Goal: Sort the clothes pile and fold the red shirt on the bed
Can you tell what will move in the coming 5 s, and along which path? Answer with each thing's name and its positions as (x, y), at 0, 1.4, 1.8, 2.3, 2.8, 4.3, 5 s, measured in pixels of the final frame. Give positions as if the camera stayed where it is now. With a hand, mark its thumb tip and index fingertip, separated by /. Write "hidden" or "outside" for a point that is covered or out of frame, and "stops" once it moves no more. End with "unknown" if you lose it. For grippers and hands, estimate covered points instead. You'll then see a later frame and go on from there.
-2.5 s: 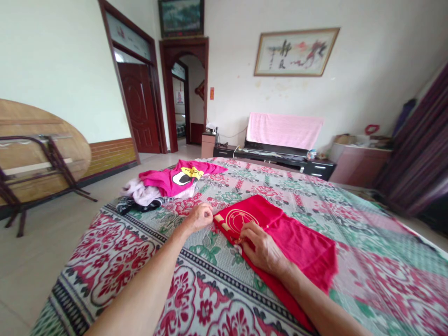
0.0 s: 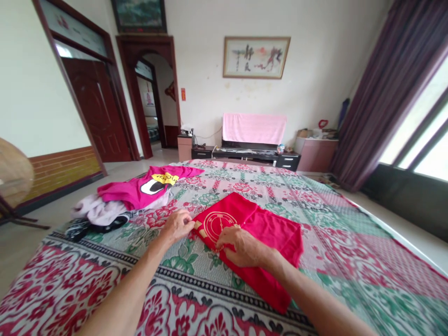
red shirt with gold print: (255, 237) (248, 236) stops
left hand: (190, 222)/(191, 226) (243, 211)/(238, 201) (244, 212)/(238, 201) (244, 213)/(238, 203) (244, 212)/(238, 202) (225, 220)/(222, 213) (199, 213)/(196, 212)
right hand: (228, 248)/(216, 254) (262, 218)/(255, 216) (261, 207)/(257, 205) (252, 206)/(249, 209) (259, 205)/(258, 207) (250, 208)/(247, 203) (255, 203)/(255, 206)

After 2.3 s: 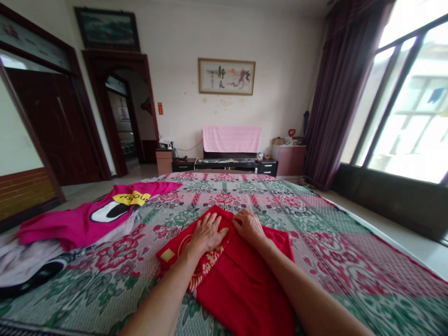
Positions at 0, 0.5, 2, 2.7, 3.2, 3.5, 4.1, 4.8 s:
red shirt with gold print: (231, 256) (232, 256) (234, 260) (233, 258) (217, 247) stops
left hand: (227, 228)/(220, 217) (226, 228)/(220, 216) (204, 242)/(201, 233) (171, 237)/(169, 237) (165, 224)/(163, 220) (171, 232)/(176, 229) (178, 304)/(206, 278) (200, 288)/(208, 292)
right hand: (234, 220)/(233, 223) (242, 217)/(242, 219) (233, 222)/(229, 216) (238, 215)/(238, 218) (232, 214)/(232, 216) (244, 217)/(239, 219) (279, 248)/(262, 242) (270, 244)/(260, 247)

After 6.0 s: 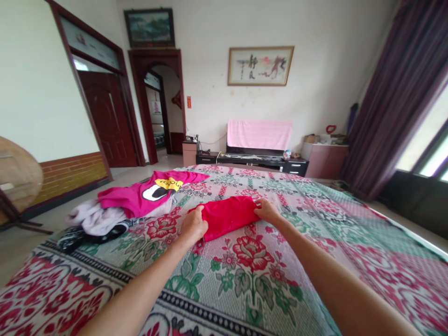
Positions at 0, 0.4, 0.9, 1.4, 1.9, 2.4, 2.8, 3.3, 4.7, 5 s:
red shirt with gold print: (227, 216) (238, 232) (244, 247) (244, 247) (242, 242) (242, 243) (243, 245) (237, 239) (224, 237) (224, 238)
left hand: (201, 221)/(201, 207) (204, 230)/(208, 215) (200, 228)/(200, 228) (205, 224)/(205, 225) (201, 223)/(199, 224) (203, 222)/(197, 229) (205, 239)/(194, 242) (198, 224)/(200, 220) (236, 236)/(240, 231) (235, 228)/(238, 224)
right hand: (257, 210)/(255, 204) (276, 232)/(266, 215) (277, 224)/(273, 222) (277, 231)/(273, 234) (276, 218)/(273, 217) (279, 218)/(277, 223) (272, 224)/(271, 228) (268, 222)/(268, 225) (264, 222)/(261, 220) (264, 222)/(261, 218)

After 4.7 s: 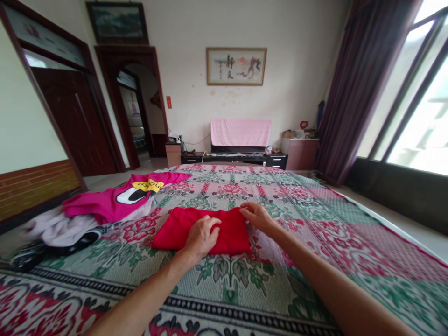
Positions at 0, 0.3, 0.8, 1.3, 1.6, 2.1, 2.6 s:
left hand: (216, 228)/(221, 223) (214, 220)/(217, 216) (197, 211)/(198, 212) (196, 211)/(197, 206) (179, 201)/(180, 198) (178, 208)/(167, 220) (174, 214)/(168, 222)
right hand: (242, 211)/(239, 211) (241, 211)/(239, 209) (240, 213)/(236, 212) (247, 206)/(245, 204) (244, 213)/(239, 209) (237, 224)/(231, 219) (238, 224)/(232, 220)

